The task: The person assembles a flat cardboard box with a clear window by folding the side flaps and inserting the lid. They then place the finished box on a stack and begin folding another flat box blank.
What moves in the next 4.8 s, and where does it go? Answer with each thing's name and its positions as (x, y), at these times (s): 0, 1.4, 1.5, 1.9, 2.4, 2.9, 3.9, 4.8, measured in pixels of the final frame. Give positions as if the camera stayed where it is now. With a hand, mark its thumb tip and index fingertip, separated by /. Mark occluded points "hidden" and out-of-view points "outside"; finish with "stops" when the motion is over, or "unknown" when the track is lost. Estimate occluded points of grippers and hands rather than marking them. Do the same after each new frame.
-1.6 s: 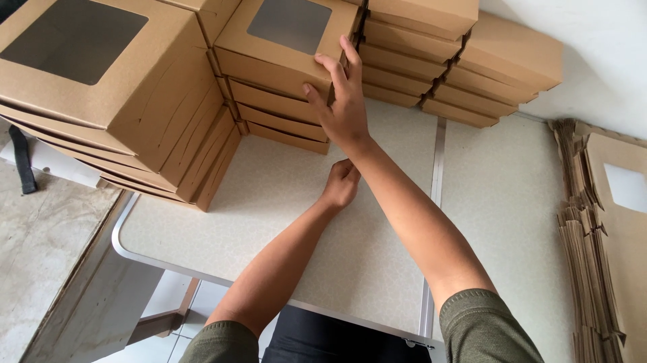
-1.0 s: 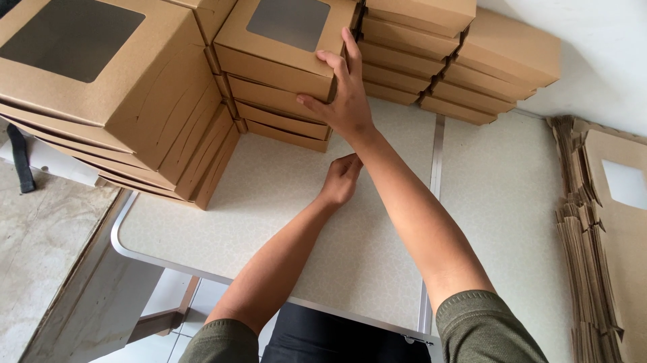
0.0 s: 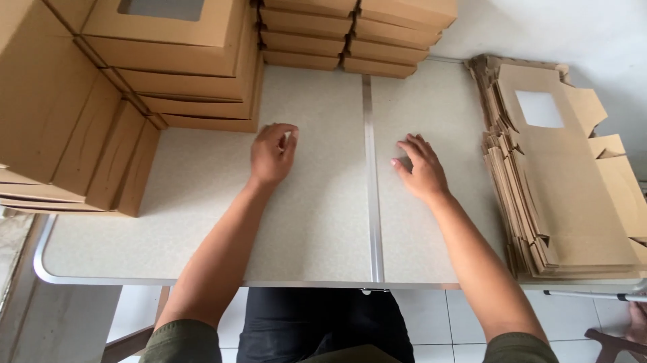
flat brown cardboard box blank with clear window: (562, 166) (589, 150) (592, 152) (592, 154) (589, 148) (508, 158) (374, 171) (372, 155)
left hand: (293, 132)/(295, 131) (290, 131)/(293, 131) (289, 131)/(293, 131) (290, 132)/(293, 130) (290, 132)/(294, 132) (289, 133)/(293, 132) (311, 179)/(305, 176) (281, 136)/(277, 137)
right hand: (392, 163)/(399, 144) (529, 178)/(542, 188) (529, 177)/(541, 191) (544, 177)/(542, 188) (544, 177)/(554, 198) (450, 194)/(448, 202) (329, 210)/(322, 186) (344, 185)/(347, 156)

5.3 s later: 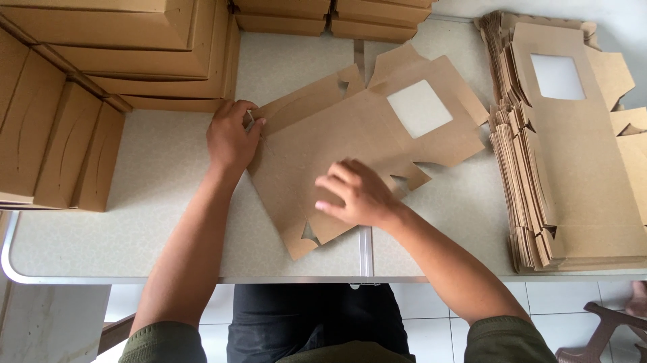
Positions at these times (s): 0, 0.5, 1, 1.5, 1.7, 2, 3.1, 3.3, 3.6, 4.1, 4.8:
left hand: (261, 121)/(254, 111) (260, 123)/(256, 114) (259, 119)/(252, 106) (265, 113)/(269, 108) (267, 123)/(283, 128) (257, 123)/(284, 130) (271, 131)/(273, 117) (269, 131)/(271, 119) (274, 139)/(257, 137) (261, 143)/(245, 143) (262, 139)/(246, 142)
right hand: (317, 205)/(316, 186) (299, 265)/(314, 241) (306, 229)/(312, 232) (307, 213)/(312, 212) (306, 212)/(308, 206) (302, 215)/(302, 199) (302, 220)/(305, 188) (302, 220)/(306, 186) (305, 218)/(308, 188) (312, 215)/(312, 189) (293, 218)/(311, 191)

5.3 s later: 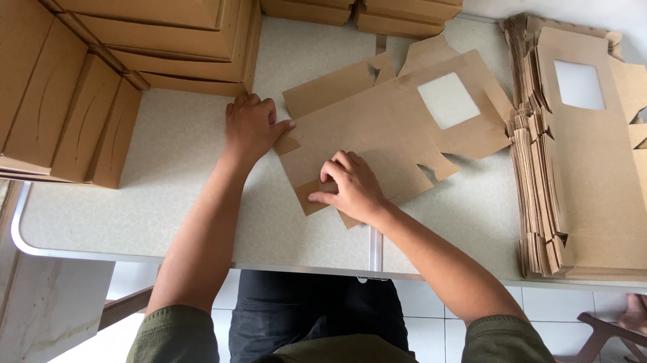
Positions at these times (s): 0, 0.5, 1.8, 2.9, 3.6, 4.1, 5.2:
left hand: (290, 121)/(271, 126) (283, 125)/(273, 124) (292, 128)/(274, 129) (291, 126)/(276, 128) (286, 118)/(273, 126) (287, 125)/(279, 128) (335, 168)/(338, 147)
right hand: (313, 198)/(327, 183) (321, 208)/(325, 181) (322, 201)/(329, 186) (332, 204)/(332, 188) (327, 200)/(330, 188) (312, 204)/(325, 181) (327, 239)/(331, 210)

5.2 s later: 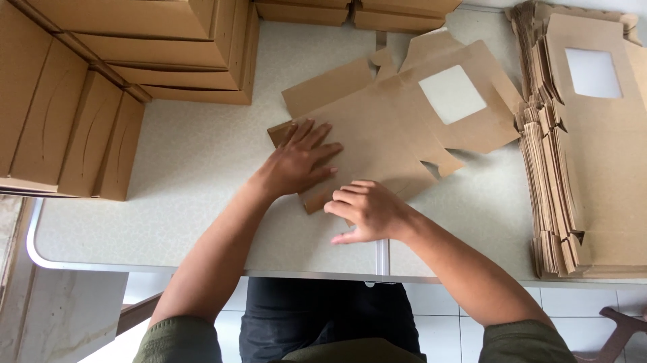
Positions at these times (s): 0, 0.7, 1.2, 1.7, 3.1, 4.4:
flat brown cardboard box blank with clear window: (386, 129) (380, 124) (375, 116) (382, 115) (383, 112) (382, 108)
left hand: (337, 170)/(339, 148) (329, 196)/(332, 132) (303, 171)/(323, 135) (318, 159)/(318, 139) (342, 196)/(348, 144) (300, 120)/(305, 108)
right hand: (331, 242)/(334, 214) (362, 190)/(361, 172) (380, 158)/(389, 143) (366, 159)/(384, 128) (335, 176)/(352, 144) (332, 179)/(331, 153)

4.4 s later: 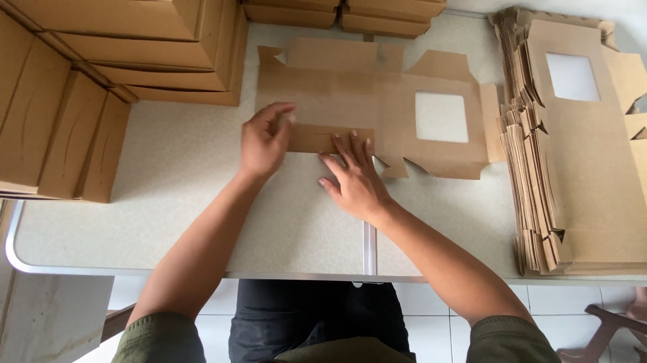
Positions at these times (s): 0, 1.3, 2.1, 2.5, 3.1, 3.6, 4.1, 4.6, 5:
left hand: (289, 123)/(294, 111) (299, 148)/(280, 105) (334, 174)/(345, 132) (337, 183)/(340, 137) (337, 183)/(339, 135) (338, 181)/(338, 134) (335, 180)/(336, 134) (331, 171)/(326, 131) (332, 168)/(327, 131)
right hand: (322, 181)/(321, 155) (334, 168)/(362, 156) (373, 175)/(370, 141) (390, 150)/(401, 122) (406, 151)/(410, 121) (400, 149)/(402, 126) (391, 146)/(398, 124) (378, 158)/(385, 133) (381, 160)/(384, 132)

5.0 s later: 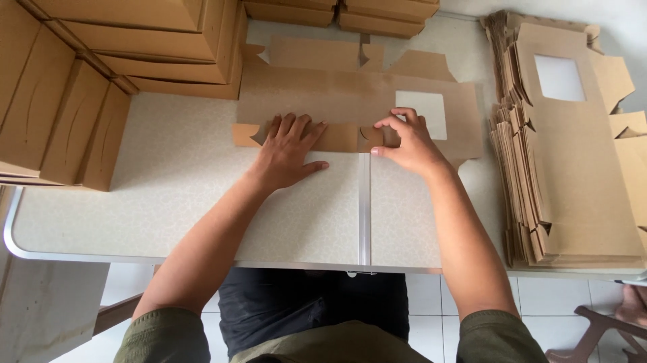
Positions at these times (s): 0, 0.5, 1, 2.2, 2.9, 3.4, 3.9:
left hand: (327, 162)/(323, 127) (361, 191)/(367, 150) (379, 186)/(377, 141) (373, 182)/(375, 141) (378, 187)/(383, 148) (382, 192)/(387, 152) (381, 193)/(384, 154)
right hand: (374, 156)/(378, 129) (380, 155)/(376, 130) (382, 156)/(381, 129) (402, 168)/(403, 145) (412, 142)/(429, 114) (388, 141)/(409, 105) (398, 152)/(407, 112)

